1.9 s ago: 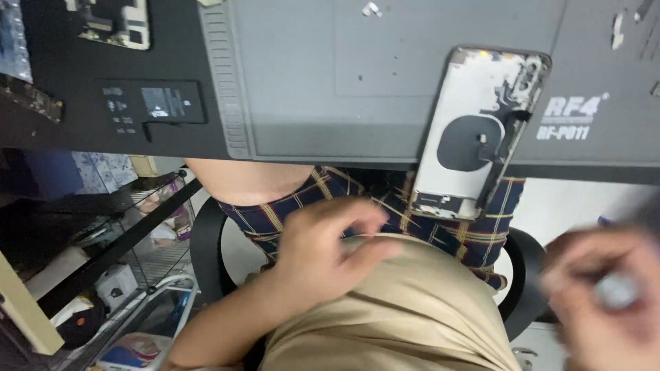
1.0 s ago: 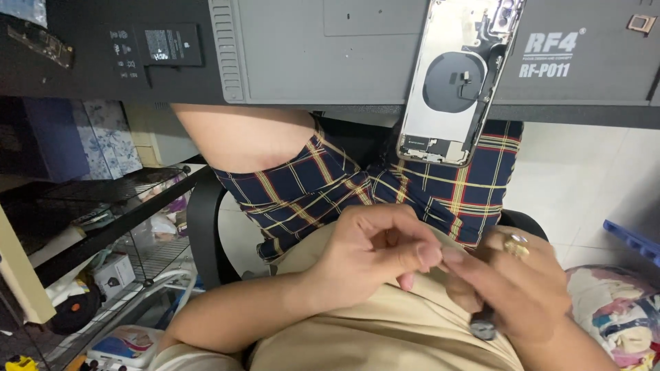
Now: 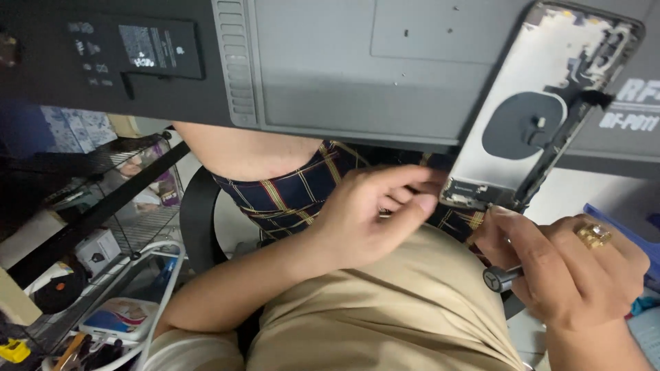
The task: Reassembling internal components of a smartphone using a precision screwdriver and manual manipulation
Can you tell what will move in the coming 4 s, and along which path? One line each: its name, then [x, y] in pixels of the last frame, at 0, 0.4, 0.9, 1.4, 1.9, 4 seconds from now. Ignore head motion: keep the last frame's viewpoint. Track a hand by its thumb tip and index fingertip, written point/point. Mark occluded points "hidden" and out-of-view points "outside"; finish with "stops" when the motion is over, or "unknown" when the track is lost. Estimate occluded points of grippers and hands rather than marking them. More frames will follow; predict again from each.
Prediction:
gold smartphone rear housing: [538, 111] [534, 103] [546, 145] [556, 166] [555, 188] [510, 135]
dark precision screwdriver: [509, 274] [503, 269] [516, 307] [542, 324] [572, 328] [609, 6]
left hand: [431, 205]/[438, 184] [451, 196]/[437, 206] [457, 237]/[469, 221] [462, 252]/[476, 231] [465, 259]/[483, 237] [440, 206]/[459, 195]
right hand: [494, 230]/[503, 219] [481, 220]/[497, 211] [488, 237]/[504, 236] [501, 260]/[514, 244] [543, 319]/[513, 238] outside

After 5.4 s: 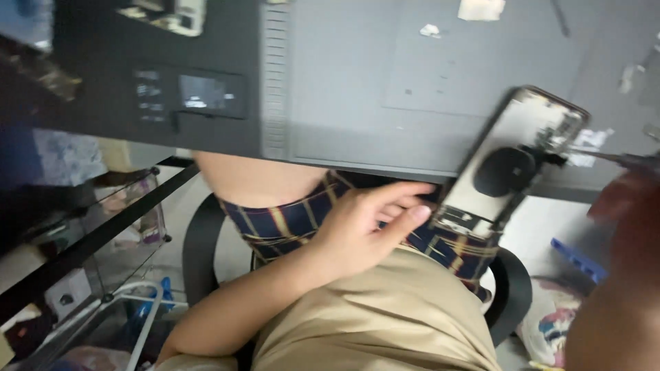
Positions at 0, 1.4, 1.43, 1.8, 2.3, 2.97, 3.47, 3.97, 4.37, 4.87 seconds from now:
gold smartphone rear housing: [510, 163] [514, 161] [515, 161] [516, 160] [515, 160] [519, 159] [519, 160] [525, 161] stops
dark precision screwdriver: [641, 163] outside outside outside outside outside outside [566, 286] [566, 278] [563, 283]
left hand: [425, 214]/[432, 189] [467, 210]/[471, 208] [467, 209]/[472, 207] [466, 208]/[466, 216] [465, 208]/[465, 213] [469, 207]/[469, 212] [471, 215]/[477, 208] [468, 231]/[472, 216] [471, 238]/[478, 218] [472, 237]/[477, 221]
right hand: [636, 178]/[608, 185] outside outside outside outside outside outside/[656, 152] [537, 283]/[536, 247] [556, 263]/[534, 241] [539, 268]/[532, 239]

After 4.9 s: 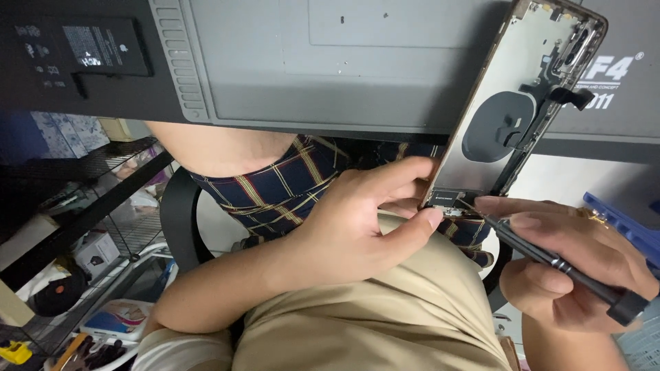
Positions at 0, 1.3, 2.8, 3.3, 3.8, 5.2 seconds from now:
gold smartphone rear housing: [510, 111] [502, 113] [500, 113] [522, 119] [524, 171] [420, 225]
dark precision screwdriver: [557, 264] [510, 233] [500, 236] outside outside hidden
left hand: [437, 213]/[445, 192] [430, 215]/[429, 209] [423, 209]/[426, 174] [433, 226]/[461, 186] [431, 300]/[456, 230] [387, 315]/[398, 263]
right hand: [531, 244]/[523, 211] [507, 257]/[529, 228] [485, 248]/[523, 243] unknown

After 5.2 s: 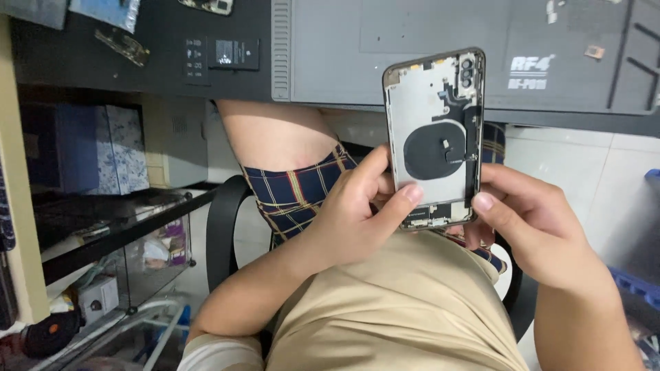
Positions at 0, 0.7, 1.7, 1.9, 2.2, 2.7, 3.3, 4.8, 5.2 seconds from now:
gold smartphone rear housing: [434, 141] [395, 89] [439, 110] [434, 107] [418, 96] [416, 87] [417, 90] [427, 93] [447, 100]
left hand: [418, 190]/[422, 166] [399, 152]/[388, 123] [437, 185]/[420, 143] [435, 182]/[418, 141] [412, 161]/[414, 134] [393, 139]/[408, 119] [383, 139]/[408, 118] [396, 162]/[432, 145] [394, 173]/[435, 148]
right hand: [479, 197]/[451, 182] [468, 135]/[446, 120] [466, 127]/[469, 132] [464, 126]/[468, 134] [486, 133]/[472, 127] [474, 163]/[476, 124] [465, 158]/[464, 124] [471, 166]/[477, 136] [490, 182]/[501, 147]

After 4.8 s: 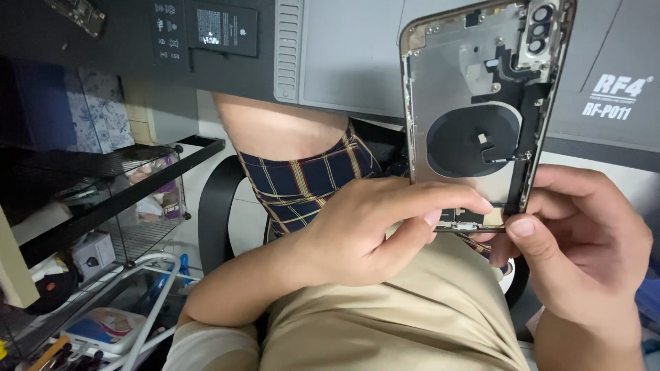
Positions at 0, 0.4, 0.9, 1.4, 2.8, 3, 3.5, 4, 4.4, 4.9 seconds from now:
gold smartphone rear housing: [480, 124] [507, 141] [493, 155] [476, 111] [439, 185] [459, 200] [502, 175] [412, 87] outside hidden
left hand: [428, 213]/[480, 208] [424, 226]/[490, 229] [427, 237]/[495, 232] [437, 181]/[432, 88] [401, 170]/[420, 80] [405, 127]/[453, 39] [397, 64]/[474, 42] [314, 51]/[483, 54] outside unknown
right hand: [518, 224]/[529, 181] [537, 245]/[557, 201] [528, 243]/[532, 209] [513, 207]/[516, 167] [498, 225]/[475, 195] [552, 248]/[470, 225] [620, 198]/[525, 269] [473, 195]/[446, 198] [463, 188]/[467, 152] [412, 169]/[402, 153]

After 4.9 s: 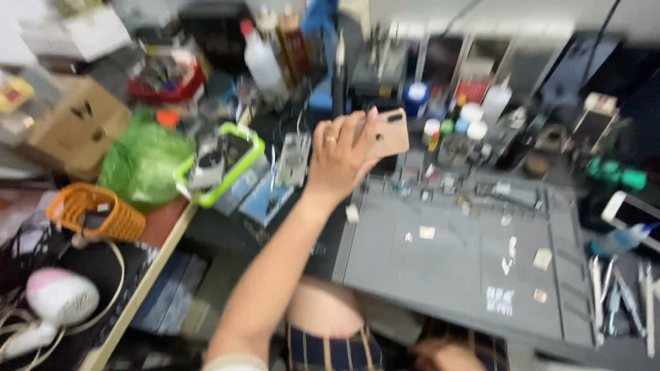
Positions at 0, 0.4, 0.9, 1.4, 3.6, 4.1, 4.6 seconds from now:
gold smartphone rear housing: [371, 136] [443, 130] [432, 161] [449, 187] [427, 181] [436, 174] [445, 182]
left hand: [378, 157]/[373, 115] [454, 153]/[437, 104] [405, 151]/[461, 159] [413, 168]/[454, 170] [408, 178]/[430, 176] [418, 155]/[450, 166] [417, 159]/[469, 184]
right hand: [414, 366]/[406, 352] [492, 199]/[483, 207] [479, 193]/[471, 182] [482, 227]/[475, 199] [538, 271]/[543, 268] unknown

